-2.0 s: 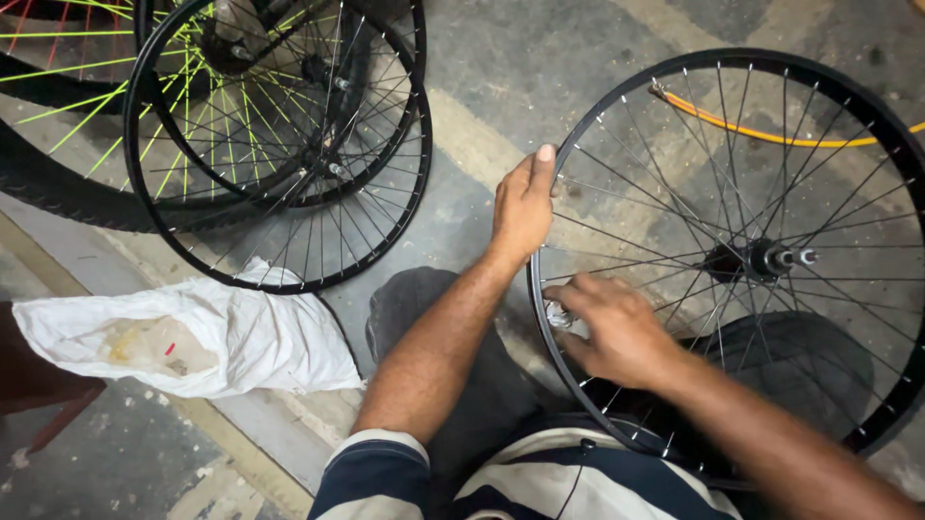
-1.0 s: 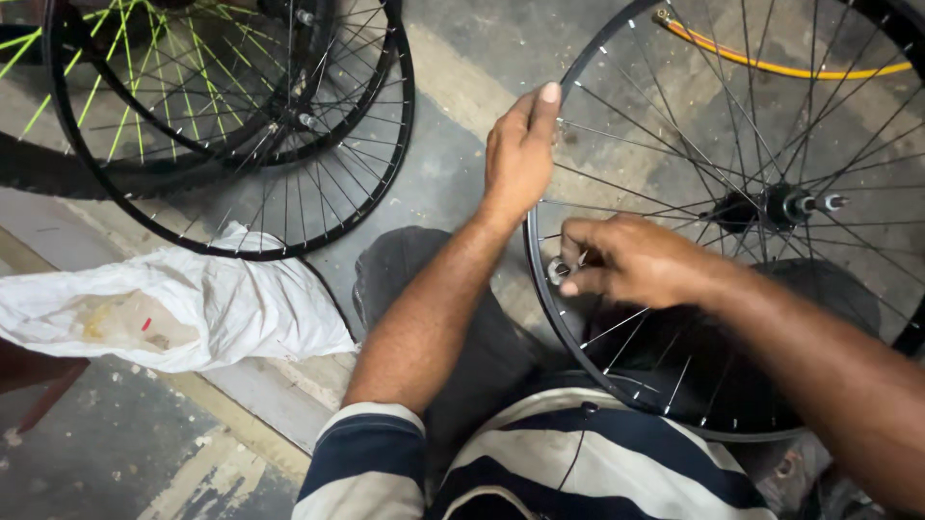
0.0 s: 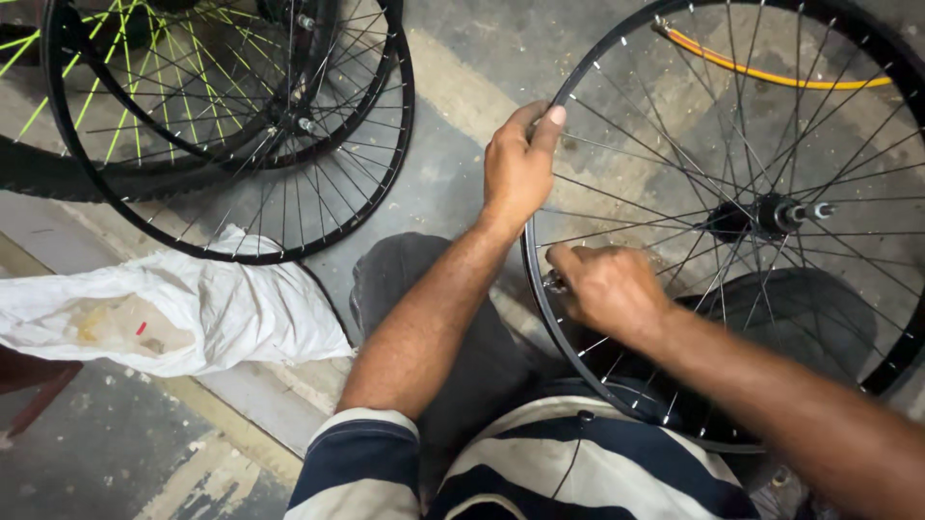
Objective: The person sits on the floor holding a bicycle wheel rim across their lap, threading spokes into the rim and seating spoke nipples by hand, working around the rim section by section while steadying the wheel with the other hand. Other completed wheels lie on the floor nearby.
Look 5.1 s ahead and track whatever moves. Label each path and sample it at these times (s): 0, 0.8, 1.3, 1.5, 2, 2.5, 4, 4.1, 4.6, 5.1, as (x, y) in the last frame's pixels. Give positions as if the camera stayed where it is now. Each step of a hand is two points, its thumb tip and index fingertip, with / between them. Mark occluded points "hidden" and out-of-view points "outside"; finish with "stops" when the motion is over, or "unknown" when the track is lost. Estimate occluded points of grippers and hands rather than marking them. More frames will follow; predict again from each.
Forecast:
small round metal spoke wrench: (555, 282) (567, 294) (585, 278) (551, 285) (555, 286) (555, 288) (560, 287) (560, 288) stops
left hand: (557, 112)/(547, 106) (567, 98)/(570, 96) (555, 104)/(543, 86) (548, 97)/(547, 85) stops
right hand: (564, 295)/(567, 263) (564, 320)/(564, 298) (591, 305)/(599, 288) (549, 299)/(550, 281) (558, 306)/(550, 263) (562, 306)/(551, 262) (570, 309)/(571, 277) (558, 293)/(561, 284) (573, 306)/(566, 275) (562, 305)/(558, 291)

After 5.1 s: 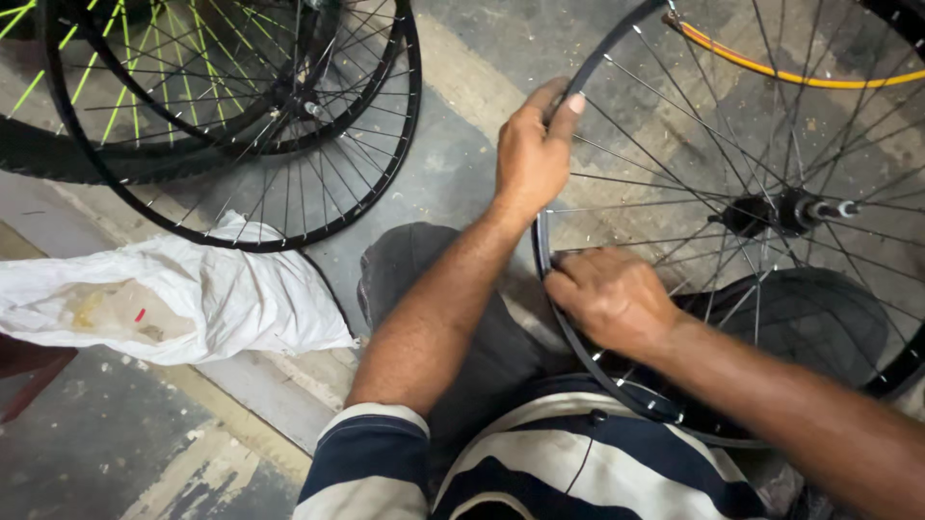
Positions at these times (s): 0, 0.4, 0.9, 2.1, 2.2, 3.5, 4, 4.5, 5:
black spoked bicycle wheel: (762, 214) (756, 216) (754, 214) (763, 217) (763, 213) (730, 222) (752, 215) (752, 211) (743, 222)
small round metal spoke wrench: (566, 289) (565, 290) (564, 290) (573, 292) (563, 294) (544, 272) (578, 282) (570, 280) (577, 266)
left hand: (579, 97)/(563, 78) (574, 102)/(562, 86) (572, 103)/(559, 86) (574, 103)/(561, 87) (575, 99)/(560, 80) (551, 111)/(543, 91) (565, 104)/(557, 89) (569, 100)/(557, 82) (577, 77)/(574, 75)
right hand: (568, 300)/(565, 286) (579, 314)/(569, 280) (580, 300)/(580, 277) (580, 323)/(580, 297) (580, 299)/(583, 284) (546, 300)/(531, 277) (587, 299)/(580, 259) (570, 302)/(555, 268) (578, 339)/(575, 313)

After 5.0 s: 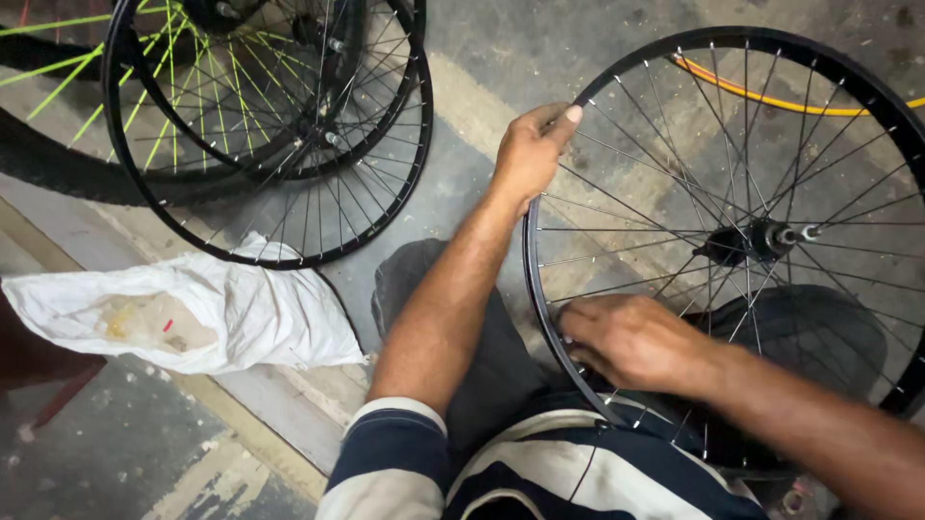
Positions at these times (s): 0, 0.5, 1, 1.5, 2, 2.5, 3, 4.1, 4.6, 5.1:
small round metal spoke wrench: (577, 285) (583, 269) (565, 272) (562, 279) (563, 280) (564, 281) (558, 289) (593, 349) hidden hidden
left hand: (577, 109)/(575, 106) (568, 118)/(563, 109) (565, 119)/(562, 113) (567, 117)/(562, 109) (563, 121)/(557, 113) (567, 124)/(558, 116) (570, 128)/(559, 116) (572, 125)/(558, 110) (572, 133)/(559, 115) (562, 145)/(553, 100)
right hand: (580, 357)/(577, 332) (595, 299)/(587, 277) (570, 293)/(561, 263) (567, 307)/(561, 281) (567, 299)/(557, 275) (563, 312)/(560, 285) (561, 300)/(565, 281) (598, 379)/(571, 335) (598, 371)/(583, 342) (589, 359)/(595, 340)

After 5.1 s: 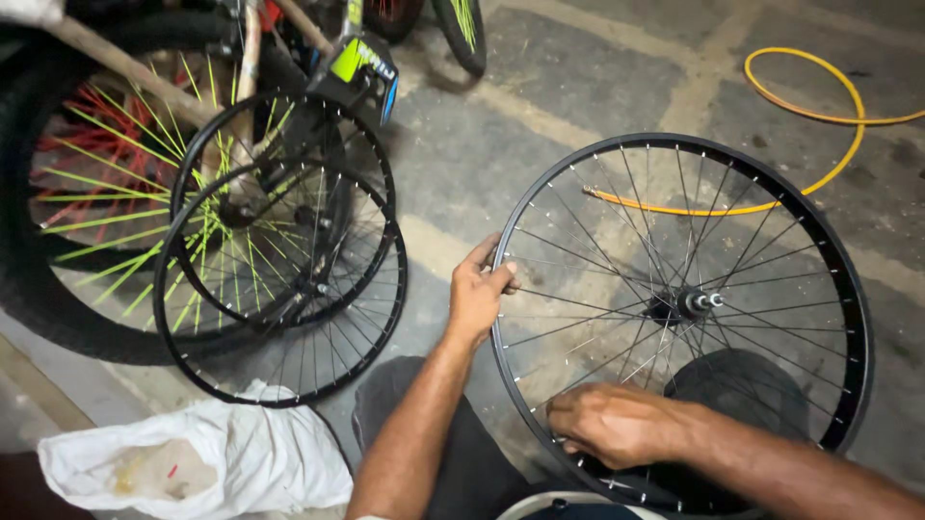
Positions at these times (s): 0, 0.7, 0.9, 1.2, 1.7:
black spoked bicycle wheel: (679, 315) (694, 291) (702, 251) (577, 287) (525, 297)
small round metal spoke wrench: hidden (627, 347) (744, 357) (660, 292) (591, 289)
left hand: (511, 267)/(499, 236) (489, 261)/(469, 206) (517, 287)/(495, 219) (545, 303)/(536, 255) (528, 320)/(502, 257)
right hand: (570, 453)/(572, 433) (634, 359)/(634, 335) (762, 358)/(765, 327) (675, 289)/(670, 284) (606, 273)/(594, 272)

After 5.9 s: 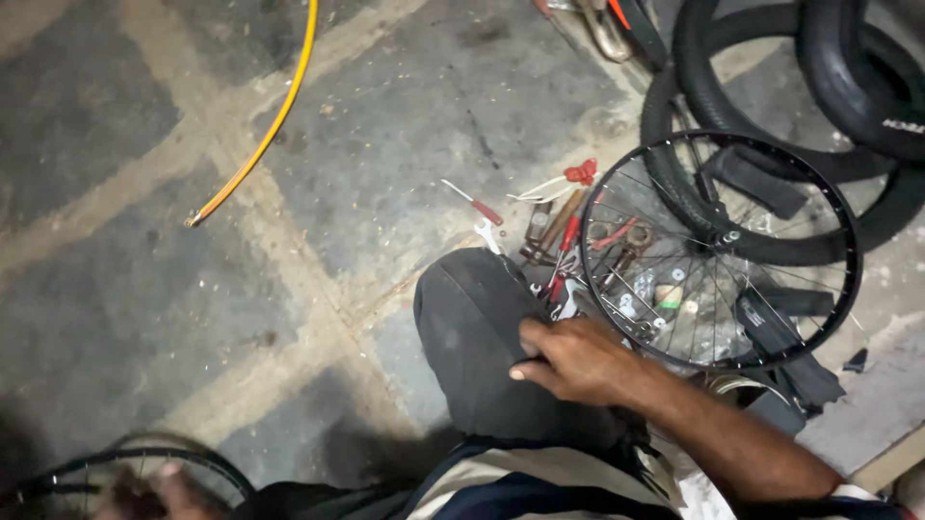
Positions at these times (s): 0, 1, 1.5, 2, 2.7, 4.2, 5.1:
black spoked bicycle wheel: (720, 248) (668, 259) hidden hidden (379, 251) (343, 297) (382, 237)
right hand: (517, 377)/(534, 350) (693, 253)/(709, 251) unknown

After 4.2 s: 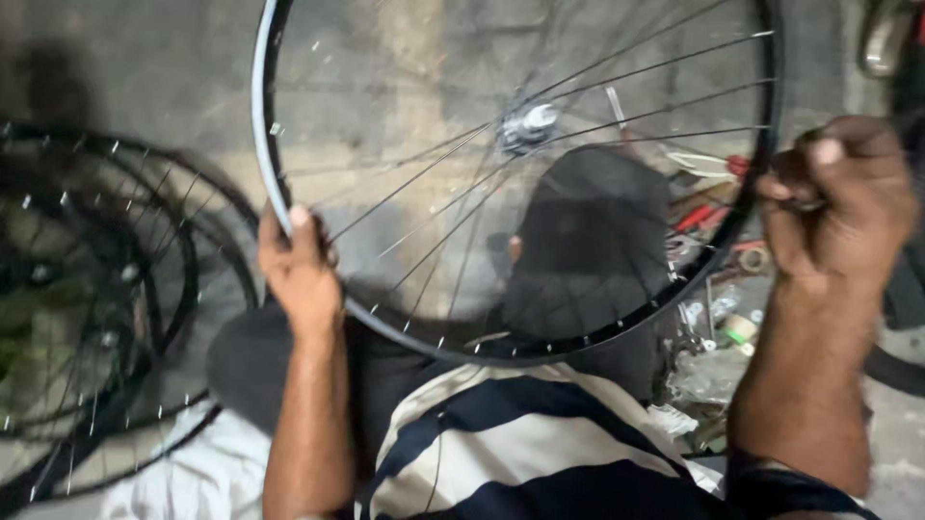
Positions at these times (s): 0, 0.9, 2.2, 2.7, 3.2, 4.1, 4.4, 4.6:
black spoked bicycle wheel: (523, 133) (581, 97) (533, 105) (523, 103) (530, 100) (508, 103) stops
small round metal spoke wrench: hidden hidden hidden hidden (619, 120) (429, 246) (429, 254) (417, 273)
left hand: (299, 208)/(296, 196) (356, 110)/(306, 71) (347, 141)/(330, 110) (329, 141)/(315, 122) (320, 121)/(329, 110) (308, 118)/(319, 110) stops
right hand: (823, 146)/(827, 159) (640, 142)/(589, 72) (522, 119)/(556, 71) (703, 14)/(682, 11) (614, 133)/(616, 119) (446, 268)/(428, 249) (457, 269)/(425, 257) (444, 279)/(416, 273)

